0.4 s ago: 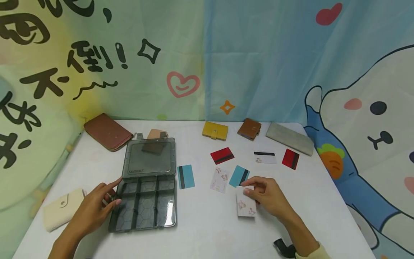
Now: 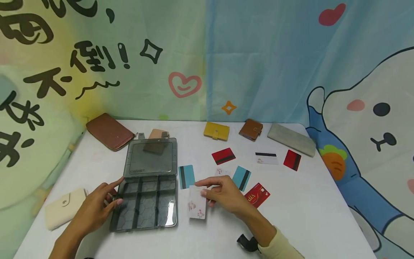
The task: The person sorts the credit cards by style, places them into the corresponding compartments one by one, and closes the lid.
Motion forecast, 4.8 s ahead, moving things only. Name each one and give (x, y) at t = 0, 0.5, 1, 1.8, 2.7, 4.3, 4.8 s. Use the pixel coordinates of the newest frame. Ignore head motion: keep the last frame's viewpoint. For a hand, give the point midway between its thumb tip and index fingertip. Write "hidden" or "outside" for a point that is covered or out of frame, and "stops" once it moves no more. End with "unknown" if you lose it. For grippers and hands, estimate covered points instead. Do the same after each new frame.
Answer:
white floral card: (197, 202) (166, 206) (167, 211) stops
blue card with black stripe: (186, 176) (186, 176) (186, 176) (190, 177) (155, 194) (147, 212) (147, 212)
right hand: (204, 187) (170, 194) (182, 178) (196, 167) (167, 179) (219, 153) (221, 153)

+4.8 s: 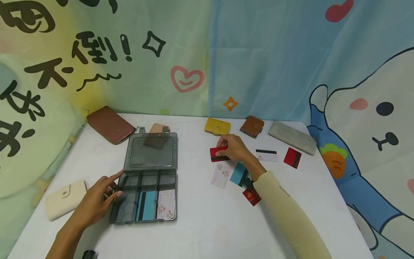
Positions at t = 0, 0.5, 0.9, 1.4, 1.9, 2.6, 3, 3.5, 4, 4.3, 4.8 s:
red card with black stripe: (220, 154) (208, 161) (176, 179) (136, 199) (126, 206) stops
white floral card: (221, 176) (221, 176) (221, 176) (221, 176) (221, 176) (222, 175) (222, 175) (212, 179) (180, 189) (170, 194) (168, 204)
right hand: (222, 149) (208, 152) (182, 168) (147, 185) (143, 189) (208, 171) (226, 174) (216, 170) (187, 177) (176, 184) (190, 182)

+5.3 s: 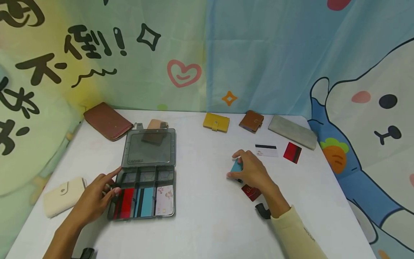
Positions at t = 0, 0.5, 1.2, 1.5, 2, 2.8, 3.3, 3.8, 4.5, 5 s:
blue card with black stripe: (237, 168) (239, 170) (203, 181) (170, 191) (145, 199) (143, 202) stops
red VIP card: (252, 191) (252, 191) (252, 191) (252, 191) (252, 191) (252, 191) (249, 190) (251, 189) (203, 193) (149, 196)
right hand: (234, 165) (245, 167) (208, 170) (179, 177) (154, 188) (170, 187) (239, 184) (252, 187) (204, 181) (158, 183)

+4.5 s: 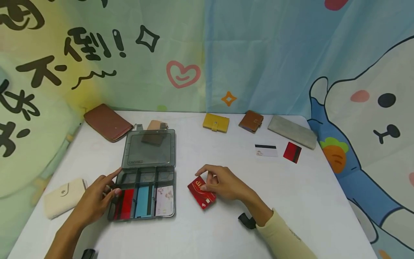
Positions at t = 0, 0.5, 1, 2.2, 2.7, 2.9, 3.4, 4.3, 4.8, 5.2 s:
red VIP card: (202, 193) (148, 196) (124, 203) stops
white card with black stripe: (266, 150) (266, 150) (266, 150) (266, 150) (263, 152) (257, 155) (236, 172) (164, 195) (163, 200) (163, 200)
right hand: (204, 182) (158, 183) (138, 186) (250, 145) (262, 149) (258, 152) (236, 161) (174, 182) (199, 167) (245, 146)

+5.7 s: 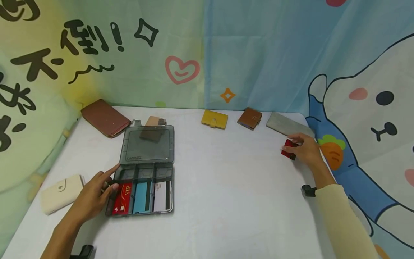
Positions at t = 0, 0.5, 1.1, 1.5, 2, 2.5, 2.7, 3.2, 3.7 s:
red card with black stripe: (289, 149) (287, 152) (232, 166) (179, 180) (126, 195) (122, 199) stops
right hand: (287, 141) (292, 148) (238, 155) (187, 167) (140, 180) (153, 158) (171, 140) (175, 132) unknown

